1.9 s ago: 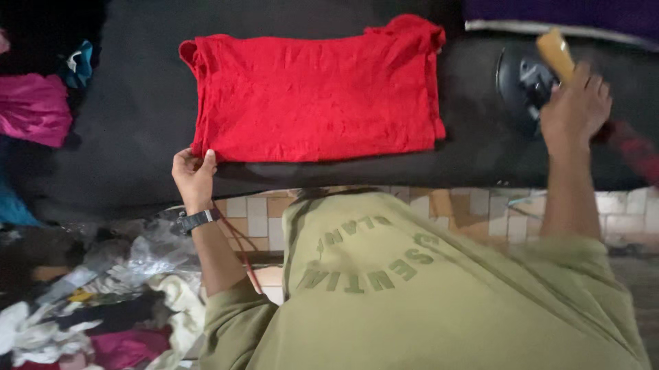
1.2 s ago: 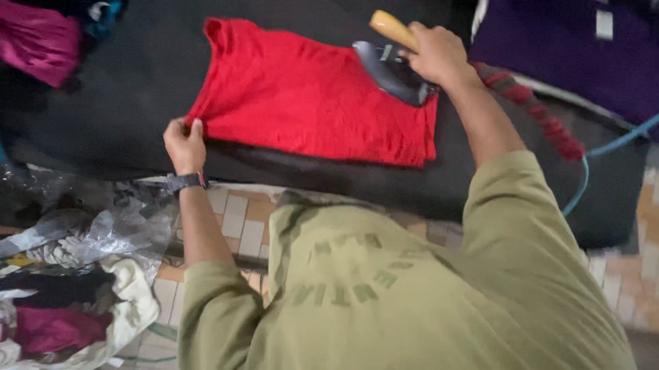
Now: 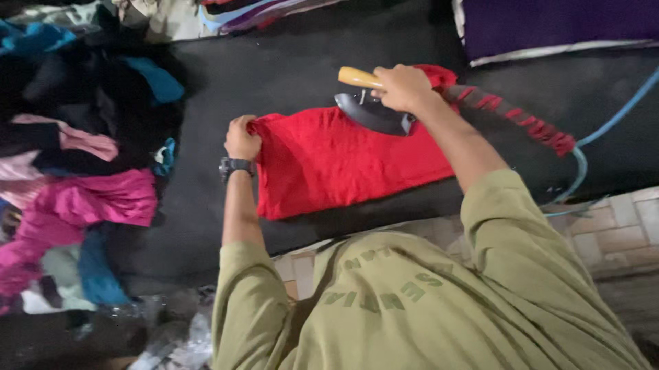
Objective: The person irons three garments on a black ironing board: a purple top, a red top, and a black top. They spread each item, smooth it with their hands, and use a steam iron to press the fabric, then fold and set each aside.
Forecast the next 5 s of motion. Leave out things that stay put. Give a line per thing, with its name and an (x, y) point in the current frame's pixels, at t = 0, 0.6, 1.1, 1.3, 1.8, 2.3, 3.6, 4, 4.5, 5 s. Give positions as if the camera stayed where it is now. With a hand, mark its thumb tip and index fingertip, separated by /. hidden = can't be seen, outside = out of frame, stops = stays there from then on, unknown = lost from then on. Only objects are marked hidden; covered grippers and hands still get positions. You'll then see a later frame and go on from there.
red top: (345, 159) (335, 168) (333, 167) (338, 155) (338, 155) (338, 155) (330, 101) (356, 156) stops
steam iron with wooden handle: (376, 106) (293, 141) (259, 149) (272, 204) (345, 133) (434, 141) (545, 118) stops
left hand: (251, 127)/(255, 112) (245, 126)/(242, 122) (278, 226)/(268, 232) (247, 224)/(238, 225) (312, 203)/(294, 175) (284, 206)/(259, 192) (270, 176)/(270, 142) (294, 216)/(293, 191) (261, 124)/(248, 121) (250, 123)/(241, 127)
right hand: (375, 98)/(382, 83) (304, 134)/(298, 120) (270, 165)/(227, 123) (294, 227)/(238, 208) (346, 153)/(350, 119) (438, 162)/(452, 131) unknown

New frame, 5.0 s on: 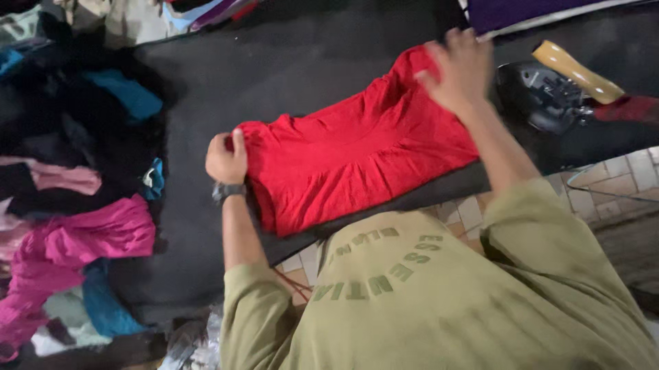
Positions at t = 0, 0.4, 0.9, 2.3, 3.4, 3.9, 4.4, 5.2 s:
red top: (350, 149) (353, 147) (349, 156) (357, 161) (358, 151) (358, 151) (358, 151) (376, 150)
steam iron with wooden handle: (551, 92) (548, 110) (412, 88) (341, 134) (304, 193) (360, 216) (528, 108) (569, 90)
left hand: (237, 128)/(228, 133) (230, 155)/(213, 153) (282, 225)/(267, 218) (284, 224)/(274, 216) (258, 204)/(241, 189) (305, 222)/(289, 192) (284, 215)/(254, 205) (249, 169)/(252, 158)
right hand: (431, 76)/(443, 49) (557, 105)/(584, 98) (417, 75)/(426, 56) (359, 118)/(350, 103) (320, 195)/(313, 187) (385, 224)/(375, 216) (536, 100)/(561, 85) (491, 122)/(483, 105)

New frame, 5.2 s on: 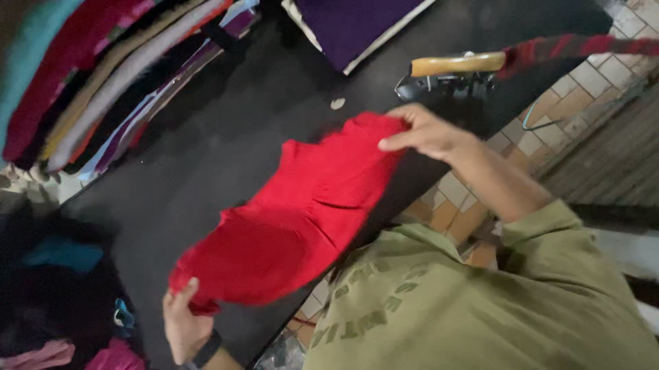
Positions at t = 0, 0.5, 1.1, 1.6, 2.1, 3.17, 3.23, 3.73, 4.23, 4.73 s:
red top: (293, 216) outside outside hidden hidden outside stops
black long-sleeved top: hidden hidden hidden hidden outside (224, 203) (229, 201) outside (292, 241) (307, 235)
light pink knit garment: (36, 357) (36, 357) (36, 357) (36, 357) outside outside stops
left hand: (193, 279)/(193, 266) (286, 51)/(274, 39) (334, 46)/(311, 42) (116, 276)/(90, 291) (10, 341)/(12, 367) (219, 273)/(203, 274) (233, 271)/(225, 270) outside (137, 320)/(132, 327) (238, 258)/(212, 261)

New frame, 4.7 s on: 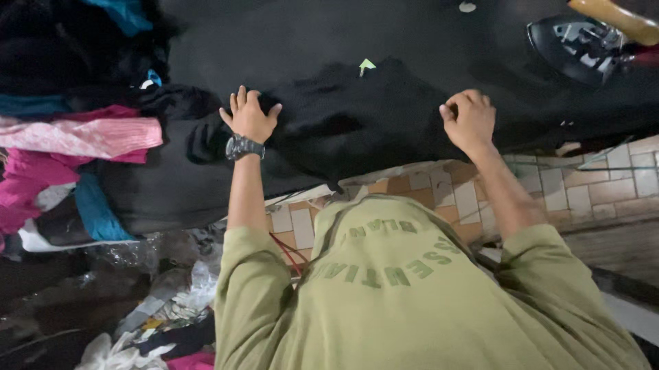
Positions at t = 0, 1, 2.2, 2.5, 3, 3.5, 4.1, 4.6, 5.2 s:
black long-sleeved top: (350, 123) (415, 143) (388, 104) (385, 71) (383, 104) (382, 88) (398, 92) (384, 80) (373, 87)
left hand: (279, 105)/(256, 91) (414, 112)/(422, 72) (212, 70)/(198, 73) (324, 99)/(298, 90) (327, 155)/(315, 139) (374, 123)/(367, 116) (450, 54)/(446, 21) (327, 90)/(349, 89) (349, 73)/(331, 73)
right hand: (443, 109)/(451, 105) (386, 210)/(375, 177) outside (453, 77)/(466, 77) (462, 131)/(475, 126) (520, 112)/(555, 102) outside outside (436, 8)/(439, 22)

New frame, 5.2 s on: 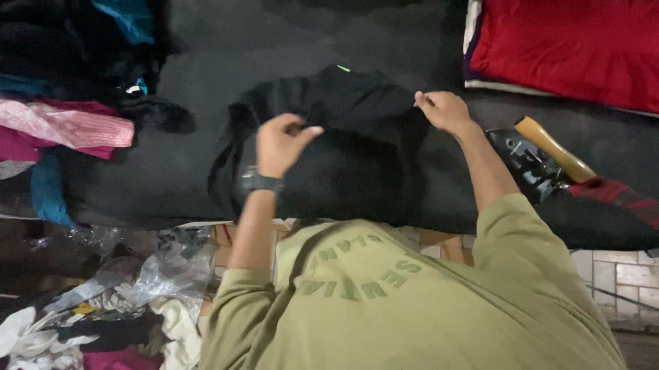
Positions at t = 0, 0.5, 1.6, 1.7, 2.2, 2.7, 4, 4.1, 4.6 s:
left hand: (315, 134)/(301, 129) (304, 117)/(270, 111) (245, 95)/(253, 104) (239, 91)/(253, 102) (268, 104)/(264, 114) (267, 110)/(255, 105) (242, 114)/(237, 108) (240, 115)/(234, 107) (248, 148)/(244, 117)
right hand: (412, 96)/(415, 106) (410, 110)/(412, 96) (399, 106)/(418, 88) (398, 108)/(418, 89) (420, 151)/(432, 144) (419, 147)/(426, 140) (377, 140)/(394, 111) stops

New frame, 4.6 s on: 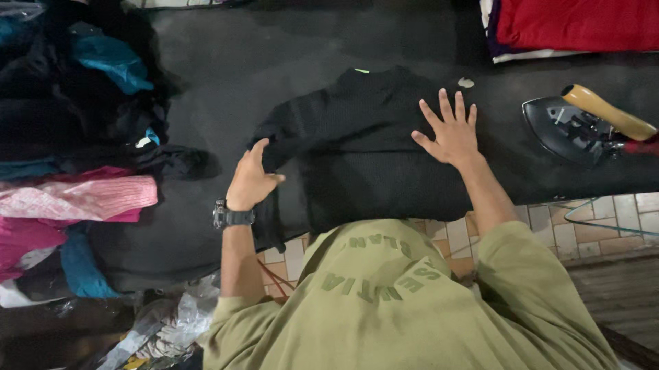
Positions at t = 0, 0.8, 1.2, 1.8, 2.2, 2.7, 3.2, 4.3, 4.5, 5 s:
black long-sleeved top: (371, 149) (364, 153) (367, 150) (370, 152) (374, 152) (396, 155) (386, 151) (380, 157) (371, 158) (376, 154)
left hand: (281, 174)/(269, 142) (319, 107)/(331, 108) (350, 128)/(333, 130) (313, 152)/(281, 135) (187, 222)/(177, 213) (343, 110)/(342, 96) (304, 113)/(300, 99) (405, 126)/(402, 116) (412, 141)/(418, 121) (375, 109)/(365, 88)
right hand: (413, 134)/(422, 102) (394, 99)/(375, 109) (396, 118)/(397, 107) (430, 123)/(444, 104) (454, 143)/(466, 133) (522, 111)/(478, 105) (473, 112)/(487, 96) (495, 127)/(515, 106) (484, 136)/(499, 137) (407, 143)/(415, 124)

